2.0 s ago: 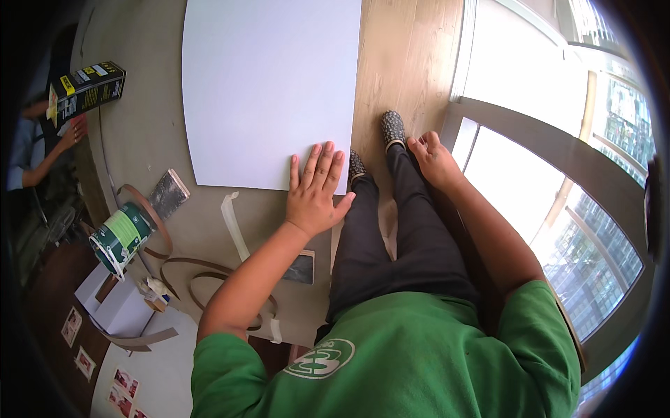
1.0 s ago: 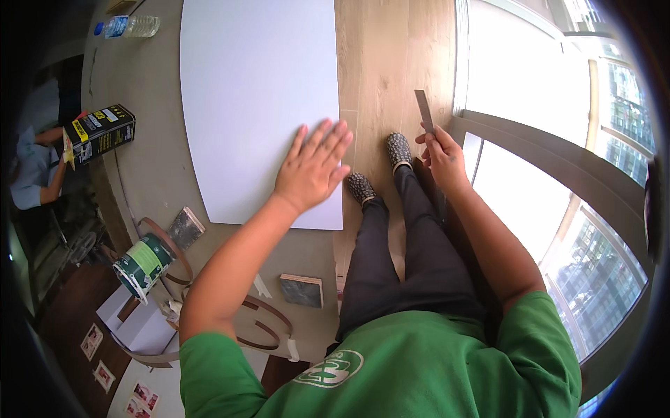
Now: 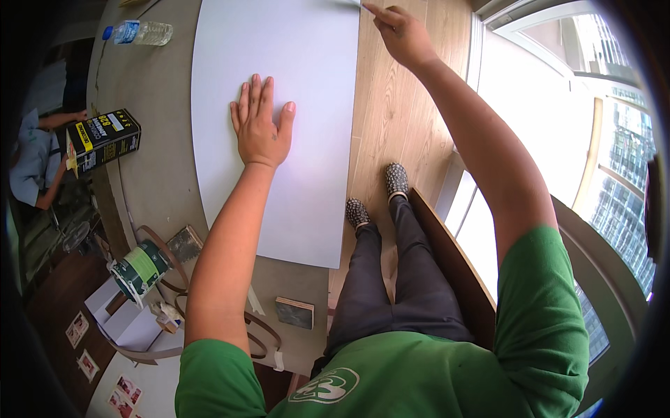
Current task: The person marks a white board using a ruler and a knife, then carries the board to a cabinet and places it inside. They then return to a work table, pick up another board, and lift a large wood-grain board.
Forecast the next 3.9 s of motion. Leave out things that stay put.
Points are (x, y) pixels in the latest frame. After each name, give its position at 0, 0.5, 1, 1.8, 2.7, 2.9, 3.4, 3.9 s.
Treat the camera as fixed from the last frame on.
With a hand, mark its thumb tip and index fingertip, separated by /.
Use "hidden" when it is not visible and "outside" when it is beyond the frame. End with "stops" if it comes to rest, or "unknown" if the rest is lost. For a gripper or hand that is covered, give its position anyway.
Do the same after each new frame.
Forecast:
long flat metal ruler blade: (385, 16) (391, 135) outside (392, 2) (401, 91) (386, 77) (380, 253) (435, 180)
right hand: (380, 19)/(367, 6) (385, 137)/(361, 126) outside (382, 1)/outside (391, 94)/(379, 77) (379, 78)/(367, 64) (374, 267)/(351, 262) (429, 184)/(428, 171)

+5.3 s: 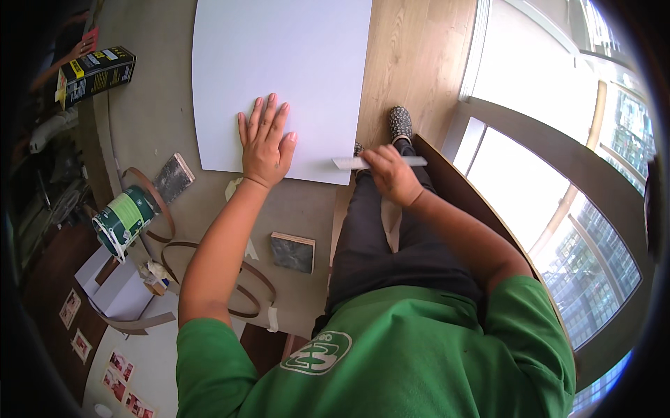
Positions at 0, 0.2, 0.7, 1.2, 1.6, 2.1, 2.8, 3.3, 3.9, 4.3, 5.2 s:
long flat metal ruler blade: (380, 162) (377, 195) (379, 186) (430, 151) (429, 146) (407, 147) (406, 6) (414, 84) outside outside (413, 103)
left hand: (291, 134)/(286, 105) (292, 132)/(288, 103) (295, 132)/(286, 102) (355, 156)/(337, 100) (356, 147)/(342, 97) (356, 125)/(337, 77) outside outside outside unknown
right hand: (376, 170)/(364, 154) (371, 205)/(356, 195) (371, 196)/(358, 185) (422, 150)/(420, 142) (421, 142)/(419, 135) (400, 144)/(398, 136) (403, 13)/outside (404, 95)/(387, 70) outside outside (392, 112)/(379, 102)

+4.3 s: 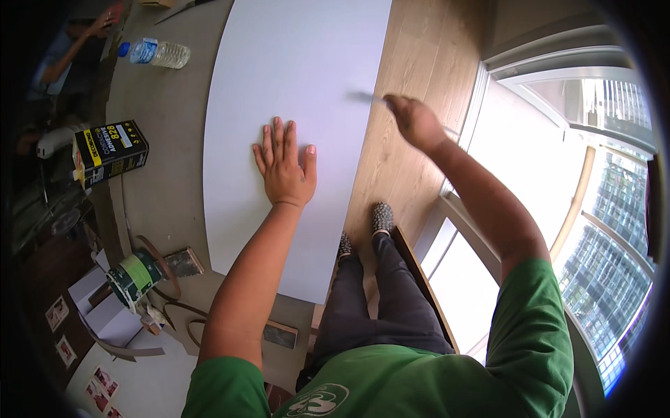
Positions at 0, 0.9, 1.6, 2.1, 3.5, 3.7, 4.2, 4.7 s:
long flat metal ruler blade: (408, 111) (381, 246) (440, 15) outside (408, 82) (407, 114) (422, 41) (450, 135)
right hand: (392, 107)/(385, 100) (363, 253)/(354, 244) outside outside (396, 92)/(383, 72) (395, 123)/(381, 107) (408, 38)/(398, 26) (434, 138)/(426, 119)

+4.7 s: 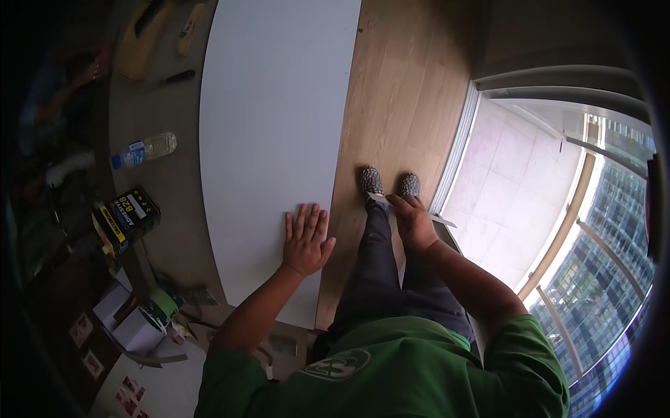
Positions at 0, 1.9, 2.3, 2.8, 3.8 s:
long flat metal ruler blade: (411, 210) (414, 79) (431, 65) outside outside
left hand: (332, 240)/(322, 211) (347, 104)/(356, 76) (312, 57)/(295, 35) (309, 62)/(294, 39) unknown
right hand: (397, 212)/(389, 197) (398, 59)/(399, 59) (409, 22)/(414, 36) outside outside

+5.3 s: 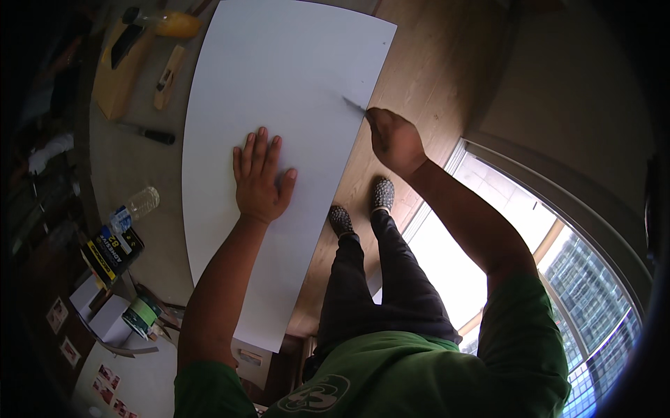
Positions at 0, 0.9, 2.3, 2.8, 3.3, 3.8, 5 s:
long flat metal ruler blade: (385, 125) (362, 213) (423, 47) (378, 210) (396, 129) (386, 167) (345, 256)
right hand: (374, 124)/(368, 116) (347, 222)/(338, 213) (408, 41)/(410, 42) (355, 214)/(350, 209) (383, 129)/(380, 125) (375, 163)/(372, 161) (329, 266)/(323, 262)

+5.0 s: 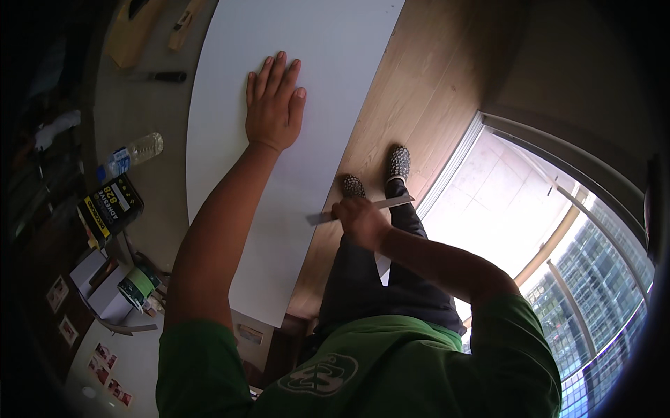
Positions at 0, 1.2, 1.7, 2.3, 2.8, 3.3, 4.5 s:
long flat metal ruler blade: (361, 210) (463, 197) (475, 203) (474, 207) (479, 211) (488, 191) (532, 89)
left hand: (300, 89)/(297, 62) (400, 46)/(395, 2) outside outside (324, 191)/(320, 165) (297, 304)/(290, 287) (404, 16)/outside
right hand: (344, 222)/(337, 216) (456, 187)/(456, 201) (469, 194)/(467, 205) (468, 196)/(465, 206) (473, 187)/(469, 198) (471, 167)/(472, 178) (508, 60)/(512, 74)

